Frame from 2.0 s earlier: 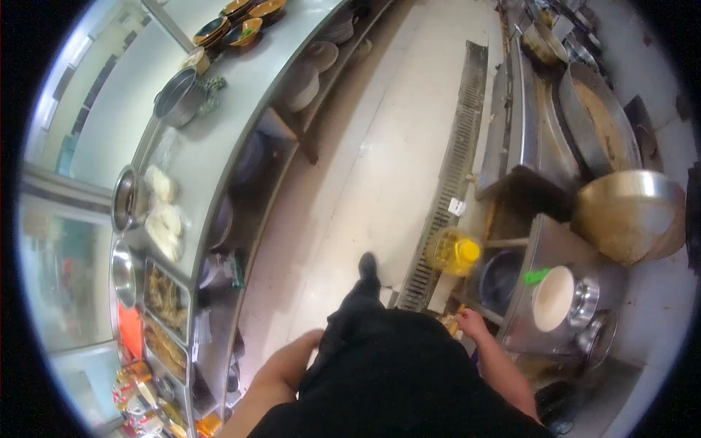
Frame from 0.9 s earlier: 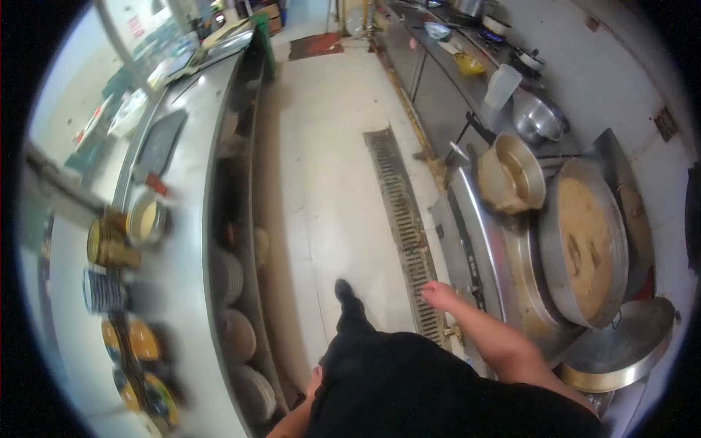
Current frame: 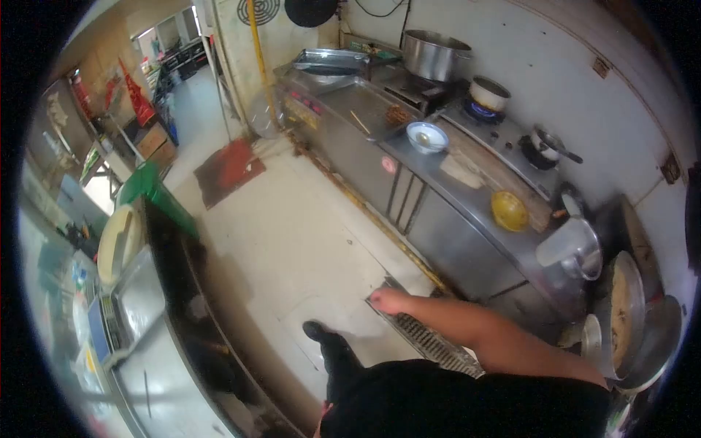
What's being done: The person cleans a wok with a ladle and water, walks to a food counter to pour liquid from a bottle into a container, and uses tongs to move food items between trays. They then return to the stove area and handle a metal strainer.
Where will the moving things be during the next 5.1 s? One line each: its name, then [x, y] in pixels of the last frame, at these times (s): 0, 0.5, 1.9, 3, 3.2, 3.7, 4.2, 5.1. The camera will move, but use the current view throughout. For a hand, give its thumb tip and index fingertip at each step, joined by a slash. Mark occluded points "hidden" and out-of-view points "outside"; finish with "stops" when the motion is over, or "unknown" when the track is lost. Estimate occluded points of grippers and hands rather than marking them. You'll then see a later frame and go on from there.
clear plastic bottle of amber drink: hidden hidden hidden [147, 86] [146, 88] [153, 77] [157, 67] [153, 53]
red bottle cap: hidden hidden hidden [144, 86] [144, 87] [152, 75] [153, 71] [155, 62]
left hand: [337, 405]/[332, 403] [208, 255]/[211, 252] [152, 151]/[150, 157] [151, 84]/[146, 89] [149, 85]/[144, 90] [155, 76]/[150, 79] [160, 65]/[156, 68] [154, 53]/[150, 54]
right hand: [374, 303]/[377, 304] [342, 249]/[345, 248] [188, 97]/[189, 97] [179, 71]/[181, 72] [172, 72]/[173, 73] [154, 68]/[152, 71] [156, 62]/[156, 62] [157, 64]/[154, 65]

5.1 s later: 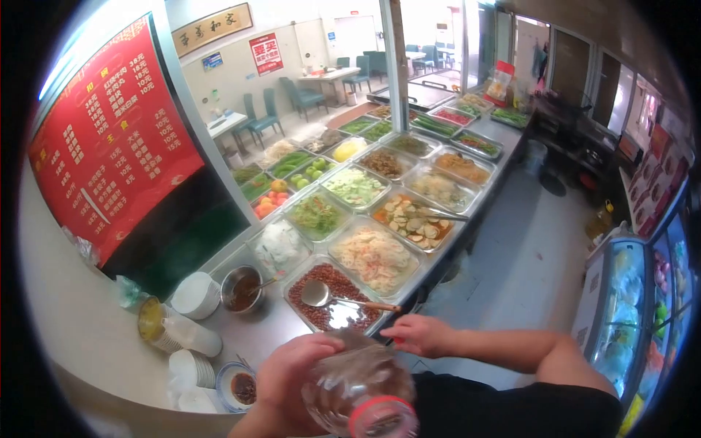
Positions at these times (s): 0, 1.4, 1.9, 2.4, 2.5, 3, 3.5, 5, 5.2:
clear plastic bottle of amber drink: [357, 389] [409, 349] [407, 351] [405, 353] [405, 353] [403, 365] [377, 384] [328, 397] [327, 401]
red bottle cap: [399, 337] hidden hidden hidden hidden hidden [429, 332] hidden hidden
left hand: [369, 400]/[329, 347] [387, 367]/[332, 372] unknown
right hand: [399, 347]/[386, 334] [425, 364]/[418, 345] [426, 364]/[422, 347] [426, 363]/[422, 347] [426, 363]/[422, 347] [425, 364]/[421, 347] [429, 348]/[426, 324] [336, 393]/[338, 378] [340, 396]/[334, 383]

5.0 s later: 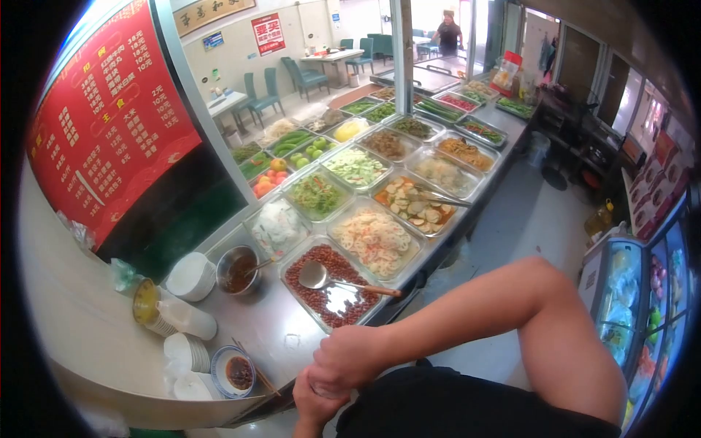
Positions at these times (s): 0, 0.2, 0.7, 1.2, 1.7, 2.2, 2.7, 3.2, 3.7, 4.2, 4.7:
clear plastic bottle of amber drink: [325, 385] [324, 389] [326, 385] [324, 383] [322, 384] [319, 381] [294, 369] [271, 356] [264, 354] stops
red bottle cap: hidden hidden hidden hidden hidden hidden [267, 357] [251, 349] [242, 349] stops
left hand: [350, 390]/[319, 370] [349, 392]/[319, 370] [353, 384]/[323, 367] [352, 384]/[318, 364] [344, 388]/[319, 368] [344, 382]/[312, 364] [304, 374]/[279, 368] [280, 354]/[255, 360] [297, 367]/[276, 373] [410, 383]/[394, 388] [421, 351]/[410, 354]
right hand: [335, 383]/[338, 366] [340, 386]/[333, 372] [332, 378]/[335, 364] [326, 372]/[325, 357] [336, 381]/[329, 367] [325, 373]/[325, 360] [370, 362]/[359, 340] [459, 351]/[461, 343] [480, 344]/[484, 340] [471, 233]/[469, 226] [454, 201]/[449, 188]

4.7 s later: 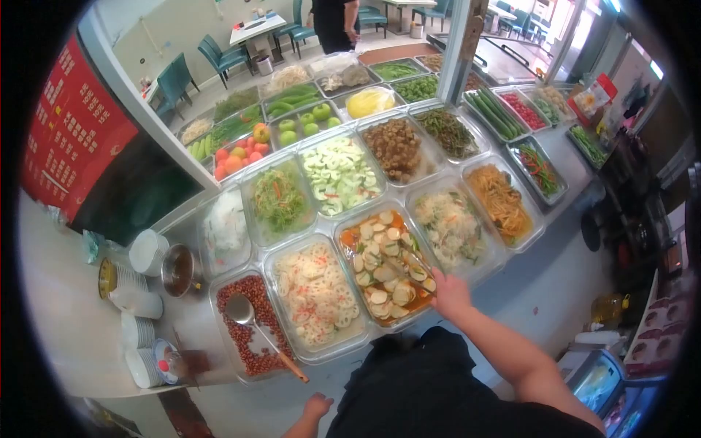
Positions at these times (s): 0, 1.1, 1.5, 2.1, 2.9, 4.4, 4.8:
metal serving tongs: [414, 268] [411, 148] [434, 145] [417, 134] [421, 154] [425, 169] [475, 245]
left hand: [333, 406]/[324, 400] [420, 383]/[414, 389] [408, 386]/[405, 390] [403, 390]/[399, 393] [409, 390]/[405, 394] [419, 389]/[411, 392] [419, 363]/[409, 363]
right hand: [436, 299]/[439, 275] [434, 153]/[432, 149] [459, 149]/[457, 143] [439, 134]/[439, 134] [442, 163]/[445, 157] [447, 187]/[451, 174] [493, 264]/[490, 235]

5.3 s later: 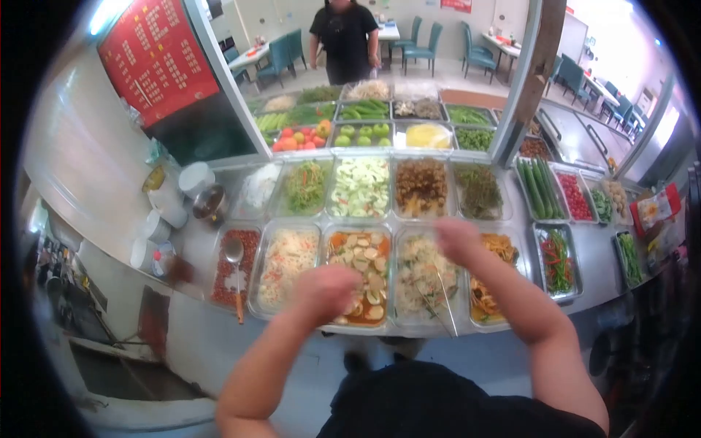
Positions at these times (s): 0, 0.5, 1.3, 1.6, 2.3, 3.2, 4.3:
left hand: [353, 291]/[348, 286] [364, 334]/[361, 328] [306, 396]/[300, 395] [299, 389]/[290, 387] [346, 334]/[345, 328] [303, 396]/[300, 391] [270, 392]/[275, 385]
right hand: [442, 235]/[441, 233] [375, 333]/[373, 327] [416, 358]/[420, 354] [405, 348]/[409, 344] [368, 321]/[369, 315] [380, 351]/[385, 347] [376, 400]/[379, 400]

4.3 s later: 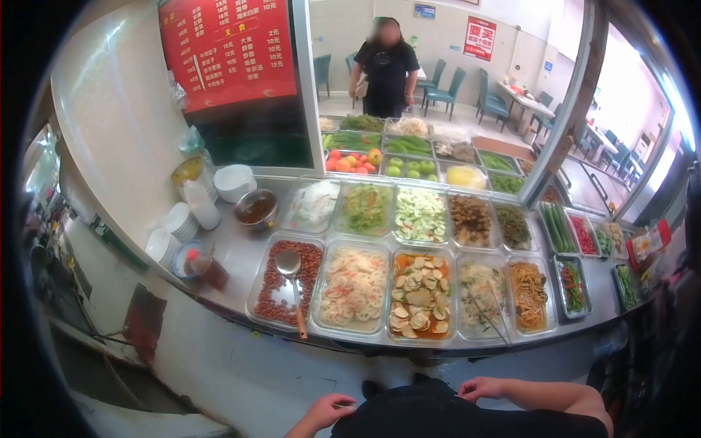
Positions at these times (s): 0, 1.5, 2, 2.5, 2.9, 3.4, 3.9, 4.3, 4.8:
left hand: [352, 409]/[354, 402] [367, 412]/[369, 403] unknown

